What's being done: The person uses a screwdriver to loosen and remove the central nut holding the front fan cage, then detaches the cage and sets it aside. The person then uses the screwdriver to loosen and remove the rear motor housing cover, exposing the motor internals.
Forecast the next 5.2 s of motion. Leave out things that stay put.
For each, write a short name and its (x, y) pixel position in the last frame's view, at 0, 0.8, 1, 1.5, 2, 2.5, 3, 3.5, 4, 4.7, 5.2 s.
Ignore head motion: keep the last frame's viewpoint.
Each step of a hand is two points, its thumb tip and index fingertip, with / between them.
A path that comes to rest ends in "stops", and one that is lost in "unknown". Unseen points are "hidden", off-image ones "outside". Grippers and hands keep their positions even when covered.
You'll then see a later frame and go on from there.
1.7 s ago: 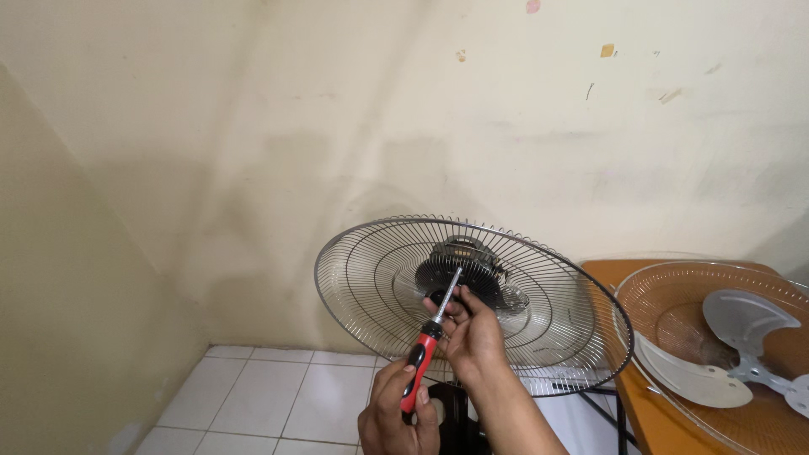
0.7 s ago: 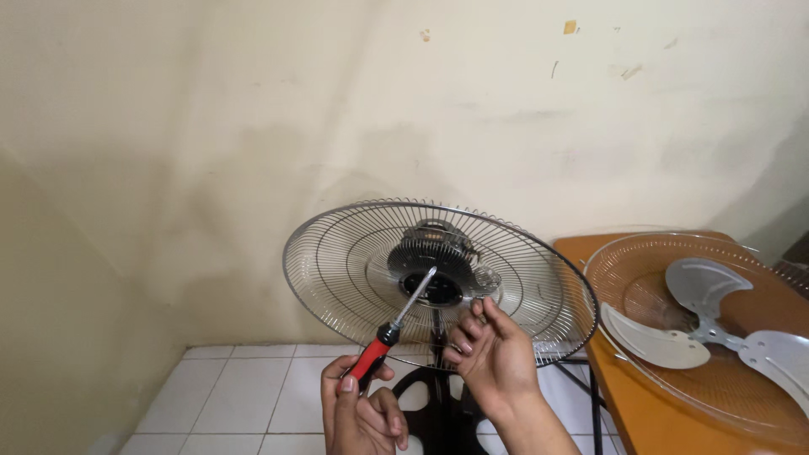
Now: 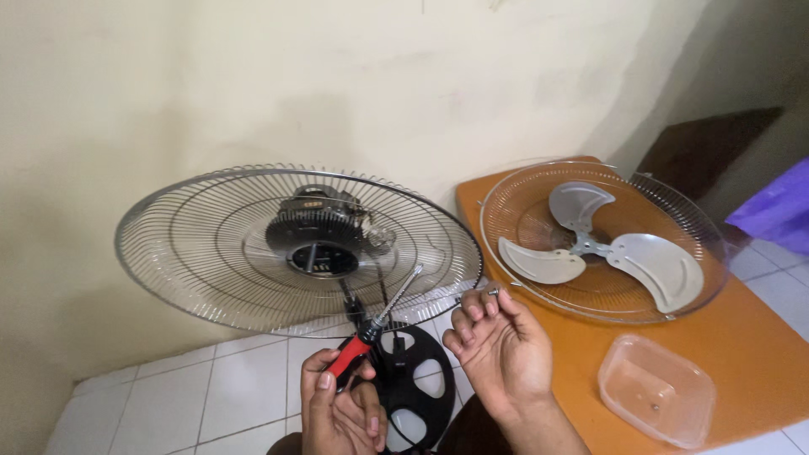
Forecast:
red and black screwdriver: (365, 335) (504, 353) (543, 349) (594, 366) (603, 386) (598, 384) (591, 387) (571, 378) (496, 358) (351, 341) (218, 323)
small metal screw: (493, 292) (634, 368) (667, 386) (691, 391) (668, 386) (652, 375) (649, 372) (649, 372) hidden hidden hidden
left hand: (321, 376)/(335, 352) (456, 365)/(468, 352) (493, 357)/(505, 345) (555, 378)/(554, 369) (570, 401)/(564, 391) (568, 396)/(563, 387) (562, 399)/(557, 388) (553, 401)/(556, 373) (486, 390)/(488, 361) (346, 380)/(345, 346) (228, 358)/(222, 331)
right hand: (504, 292)/(496, 313) (676, 385)/(693, 404) (696, 386)/(703, 385) (703, 399)/(704, 387) (679, 388)/(679, 374) (668, 377)/(673, 366) (679, 370)/(681, 361) (672, 361)/(677, 349) (613, 333)/(619, 317) (467, 297)/(512, 228) (438, 260)/(482, 198)

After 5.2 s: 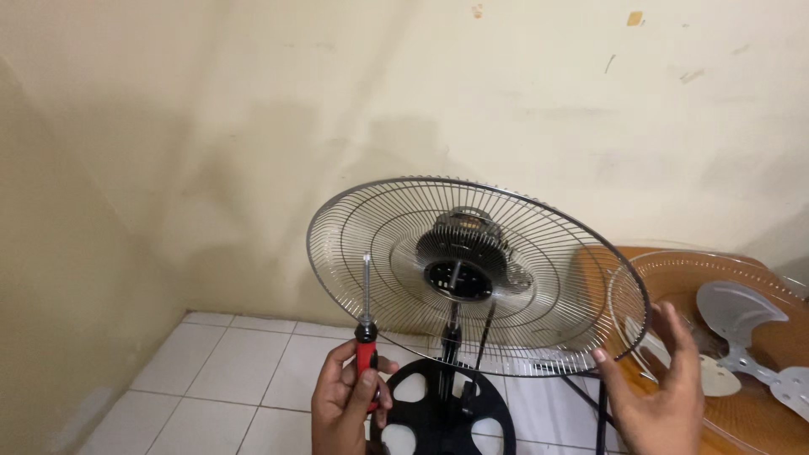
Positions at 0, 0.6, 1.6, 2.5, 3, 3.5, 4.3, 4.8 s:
red and black screwdriver: (367, 334) (296, 308) (310, 301) (340, 367) (423, 393) (472, 395) (476, 359) (481, 365)
wire fan grille with open center ring: (461, 278) (458, 277) (458, 283) (544, 333) (659, 421) (742, 453) outside outside
left hand: (370, 370)/(366, 341) (324, 310)/(314, 297) (333, 305)/(325, 288) (354, 366)/(335, 310) (439, 395)/(441, 334) (489, 391)/(488, 341) (513, 356)/(503, 333) (526, 353)/(516, 313)
right hand: (597, 351)/(670, 305) (586, 324)/(635, 291) (600, 336)/(593, 332) (763, 412)/(760, 398) outside outside outside outside

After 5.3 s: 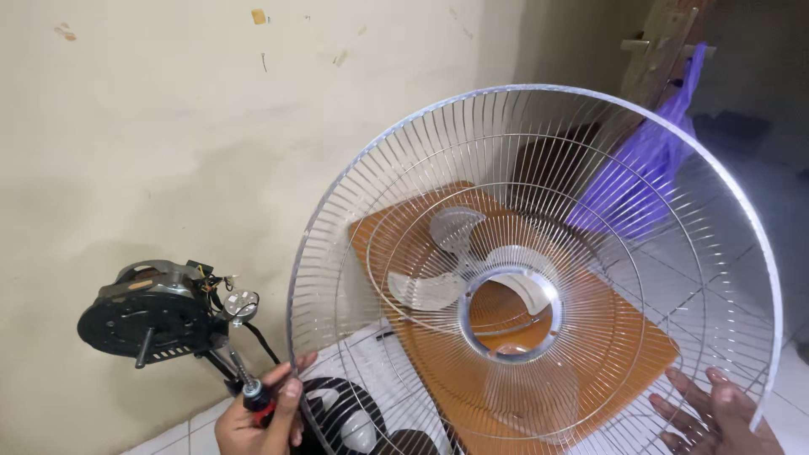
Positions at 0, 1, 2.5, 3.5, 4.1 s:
red and black screwdriver: (257, 396) (344, 325) (381, 292) (360, 318) (178, 362)
wire fan grille with open center ring: (511, 312) (490, 262) (475, 255) (463, 253) (463, 253)
left hand: (293, 387)/(291, 370) (372, 324)/(358, 304) (400, 292)/(398, 288) (380, 314)/(377, 298) (200, 354)/(204, 342)
right hand: (722, 383)/(720, 381) (632, 333)/(633, 309) (572, 293)/(576, 278) (553, 279)/(576, 244) (318, 280)/(311, 222)

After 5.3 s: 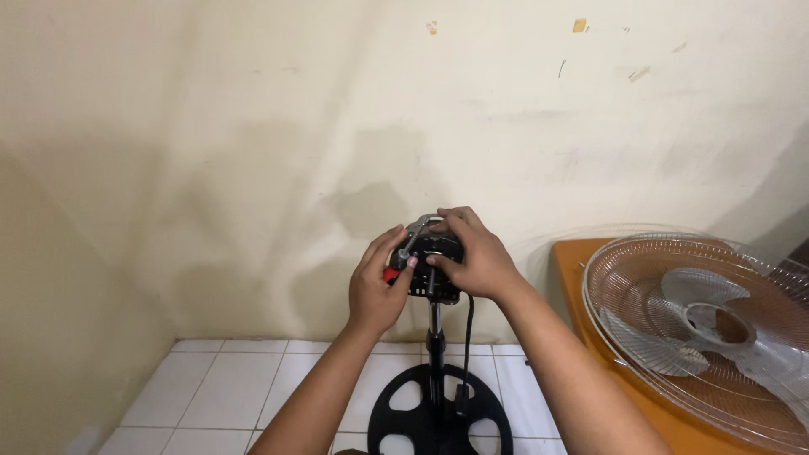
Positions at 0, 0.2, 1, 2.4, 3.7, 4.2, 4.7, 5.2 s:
red and black screwdriver: (399, 259) (405, 246) (402, 243) (405, 240) stops
left hand: (412, 261)/(406, 233) (418, 245)/(413, 230) (419, 248)/(414, 237) (423, 244)/(416, 234) (422, 247)/(420, 223) stops

